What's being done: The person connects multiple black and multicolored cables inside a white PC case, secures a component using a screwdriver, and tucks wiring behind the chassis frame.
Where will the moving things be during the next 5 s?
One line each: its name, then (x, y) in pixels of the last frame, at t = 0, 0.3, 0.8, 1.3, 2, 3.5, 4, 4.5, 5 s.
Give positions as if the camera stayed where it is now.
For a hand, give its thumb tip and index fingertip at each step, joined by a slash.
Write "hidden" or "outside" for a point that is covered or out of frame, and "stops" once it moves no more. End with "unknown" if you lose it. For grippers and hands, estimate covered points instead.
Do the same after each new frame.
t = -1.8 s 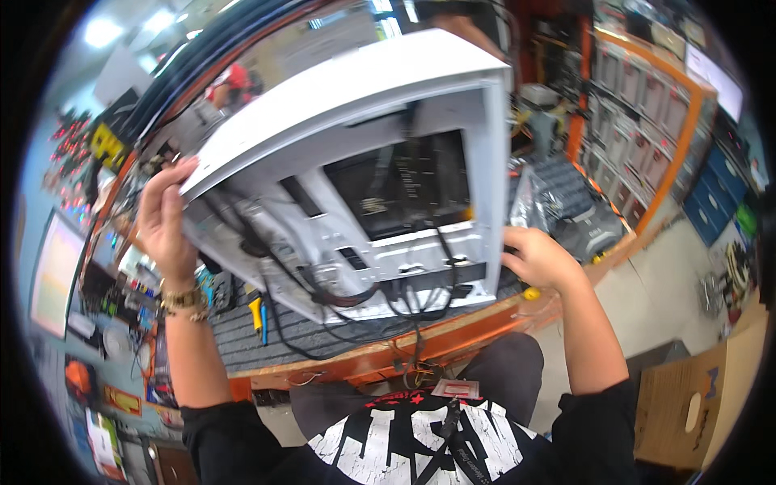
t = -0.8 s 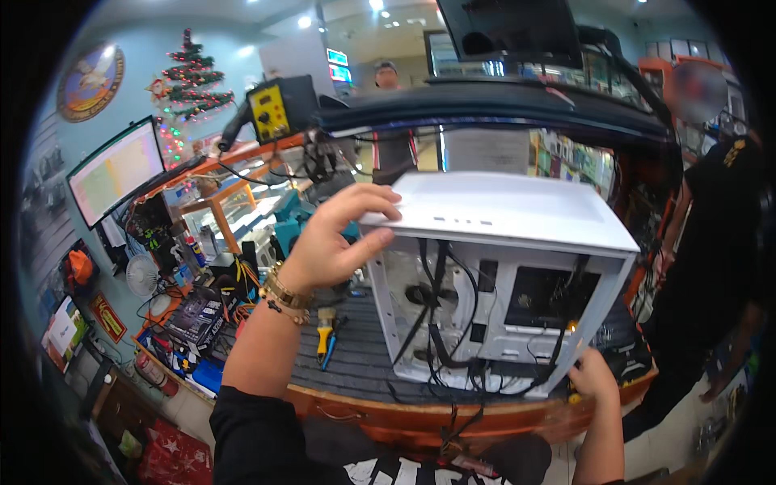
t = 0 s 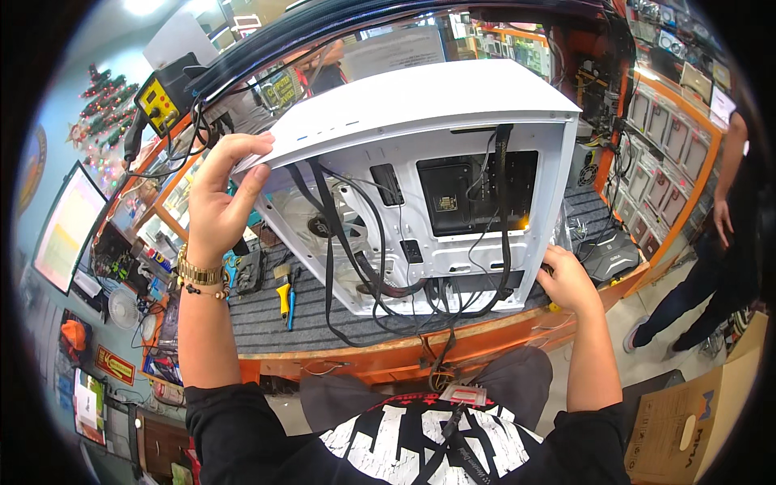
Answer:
thin black fan wire with connector: (473, 250) (473, 250) (473, 250) (473, 250) (473, 250) (473, 250) (482, 266) (467, 277) (419, 274)
left hand: (266, 169)/(267, 148) (264, 169)/(266, 147) (267, 169)/(267, 145) (267, 167)/(268, 145) (235, 167)/(242, 141) (392, 364)/(388, 357) (422, 363)/(425, 350) (427, 370)/(431, 350) (438, 347)/(429, 297)
right hand: (534, 270)/(533, 258) (534, 271)/(533, 258) (536, 271)/(531, 258) (537, 271)/(530, 255) (530, 271)/(526, 259) (486, 340)/(490, 337) (508, 300)/(517, 272) (533, 297)/(533, 272) (451, 302)/(458, 268)

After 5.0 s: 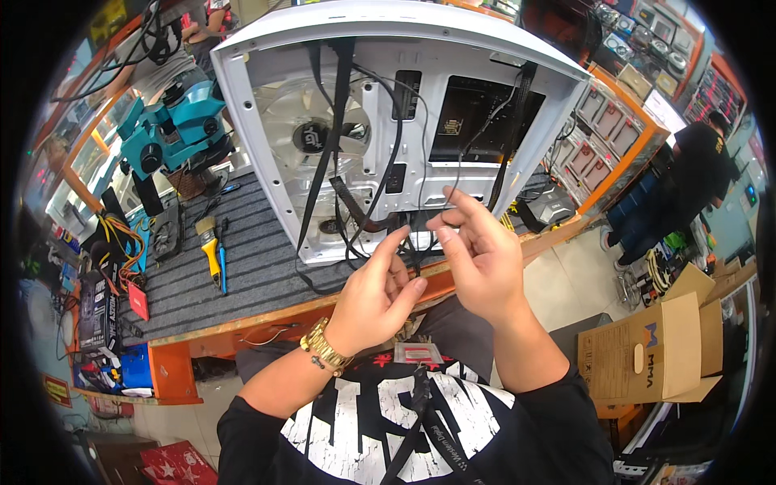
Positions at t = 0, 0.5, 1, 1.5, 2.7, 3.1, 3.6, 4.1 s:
thin black fan wire with connector: (456, 188) (459, 153) (452, 167) (468, 165) (453, 262) (454, 263) (441, 269) (426, 268)
long black round cable with connector: (424, 145) (424, 145) (424, 145) (445, 158) (431, 186) (511, 213) (474, 201) (438, 200)
left hand: (421, 286)/(405, 232) (405, 277)/(404, 275) (400, 272)/(398, 265) (464, 236)/(451, 226) (402, 335)/(403, 325) (401, 298)/(413, 305) (399, 294)/(404, 286) (399, 300)/(406, 288)
right hand: (442, 233)/(448, 197) (457, 166)/(453, 152) (453, 179)/(452, 177) (465, 172)/(456, 163) (435, 291)/(422, 273) (430, 296)/(424, 306) (442, 303)/(423, 281) (442, 276)/(411, 277)

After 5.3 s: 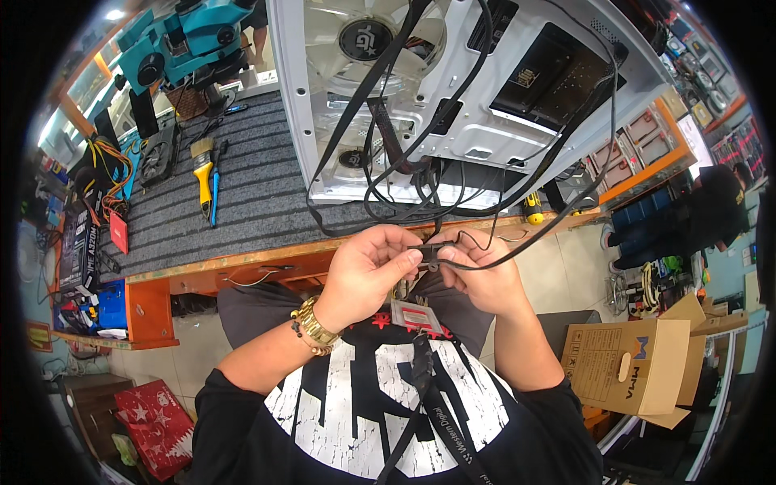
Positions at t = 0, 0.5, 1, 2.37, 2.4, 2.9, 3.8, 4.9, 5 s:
thin black fan wire with connector: (485, 242) (467, 220) (465, 224) (472, 221) (472, 221) (457, 223) (483, 241) (452, 249) (443, 248)
long black round cable with connector: (570, 209) (569, 220) (556, 201) (553, 158) (553, 158) (594, 220) (591, 255) (564, 214) (564, 207)
left hand: (414, 255)/(415, 244) (413, 255)/(412, 245) (416, 260)/(412, 251) (430, 254)/(423, 259) (430, 254)/(423, 259) (429, 263)/(414, 270) (420, 255)/(421, 292) (358, 253)/(359, 260) (365, 252)/(368, 261)
right hand: (441, 250)/(430, 244) (452, 233)/(446, 233) (445, 244)/(447, 241) (449, 222)/(452, 241) (448, 223)/(451, 241) (431, 277)/(444, 240) (444, 279)/(451, 244) (424, 304)/(410, 277) (414, 303)/(398, 278)

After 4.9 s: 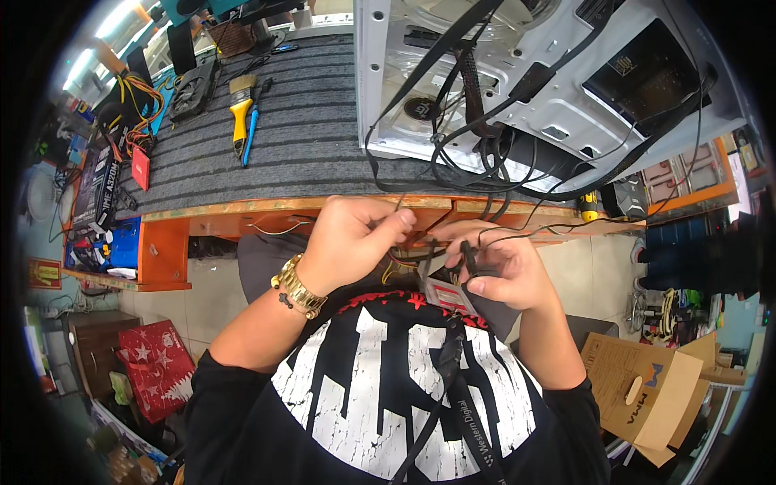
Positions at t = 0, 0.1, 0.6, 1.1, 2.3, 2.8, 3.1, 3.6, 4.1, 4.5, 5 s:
thin black fan wire with connector: (509, 229) (498, 226) (515, 216) (518, 235) (524, 214) (530, 212) (530, 211) (529, 203) (523, 206) (528, 208) (532, 203)
long black round cable with connector: (630, 218) (630, 210) (631, 189) (652, 213) (658, 251) (659, 251) (659, 256) (657, 223) (661, 235) (665, 240) (670, 237)
flat black power cable with connectors: (497, 212) (497, 212) (497, 212) (495, 219) (468, 239) (459, 232) (459, 231) (459, 232) (465, 230) (469, 232) (472, 224)
left hand: (403, 216)/(403, 223) (413, 216)/(413, 226) (372, 175)/(376, 194) (404, 152)/(430, 183) (452, 235)/(455, 231) (454, 235)/(467, 220) (461, 242)/(469, 221) (453, 239)/(456, 228) (464, 228)/(442, 231) (470, 225)/(447, 230) (471, 207)/(453, 221)
right hand: (469, 284)/(458, 251) (457, 281)/(443, 251) (489, 262)/(489, 239) (483, 300)/(461, 268) (480, 250)/(488, 221) (491, 232)/(490, 220) (487, 230)/(486, 218) (509, 219)/(490, 219) (488, 225)/(484, 219) (487, 225)/(481, 234) (486, 215)/(480, 223)

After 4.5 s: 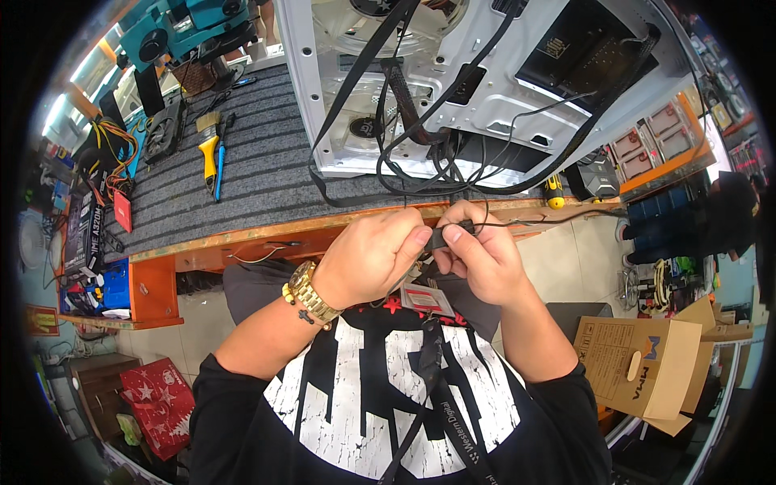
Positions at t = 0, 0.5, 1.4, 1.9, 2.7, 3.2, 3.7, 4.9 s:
thin black fan wire with connector: (485, 206) (487, 201) (480, 207) (501, 195) (536, 186) (541, 201) (513, 194) (510, 195)
long black round cable with connector: (630, 215) (636, 211) (632, 212) (645, 204) (628, 212) (630, 218) (618, 201) (596, 203)
flat black power cable with connectors: (427, 238) (427, 229) (414, 244) (431, 219) (455, 225) (456, 222) (423, 229) (421, 229)
yellow, red and black power cable: (401, 268) (401, 268) (401, 268) (401, 268) (401, 268) (410, 267) (380, 273) (305, 270)
left hand: (428, 230)/(408, 239) (426, 213)/(413, 229) (401, 166)/(413, 222) (428, 217)/(416, 238) (352, 250)/(334, 277) (404, 260)/(404, 261) (379, 253)/(385, 261) (284, 251)/(312, 236)
right hand: (447, 228)/(443, 237) (443, 219)/(439, 227) (428, 232)/(426, 240) (450, 208)/(448, 219) (511, 195)/(500, 199) (516, 215)/(502, 214) (474, 209)/(466, 211) (481, 205)/(470, 209)

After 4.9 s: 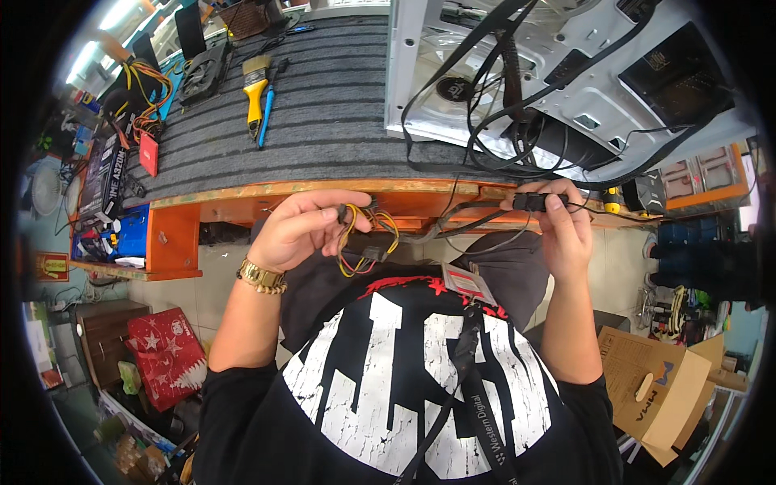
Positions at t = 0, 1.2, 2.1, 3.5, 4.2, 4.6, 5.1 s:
thin black fan wire with connector: (582, 192) (584, 196) hidden (528, 187) (560, 191) (571, 193) (581, 167)
long black round cable with connector: (661, 219) (649, 225) hidden (666, 203) (673, 219) (678, 224) (686, 207)
flat black power cable with connectors: (473, 209) (474, 220) hidden (467, 242) (477, 218) (481, 218) (507, 194)
yellow, red and black power cable: (366, 236) (342, 212) (336, 210) (448, 260) (479, 236) (482, 237) (472, 203)
left hand: (334, 211)/(365, 199) (309, 174)/(353, 171) (304, 163)/(352, 164) (461, 225)/(444, 209) (372, 220)/(366, 215) (382, 212)/(371, 199) (329, 192)/(363, 176)

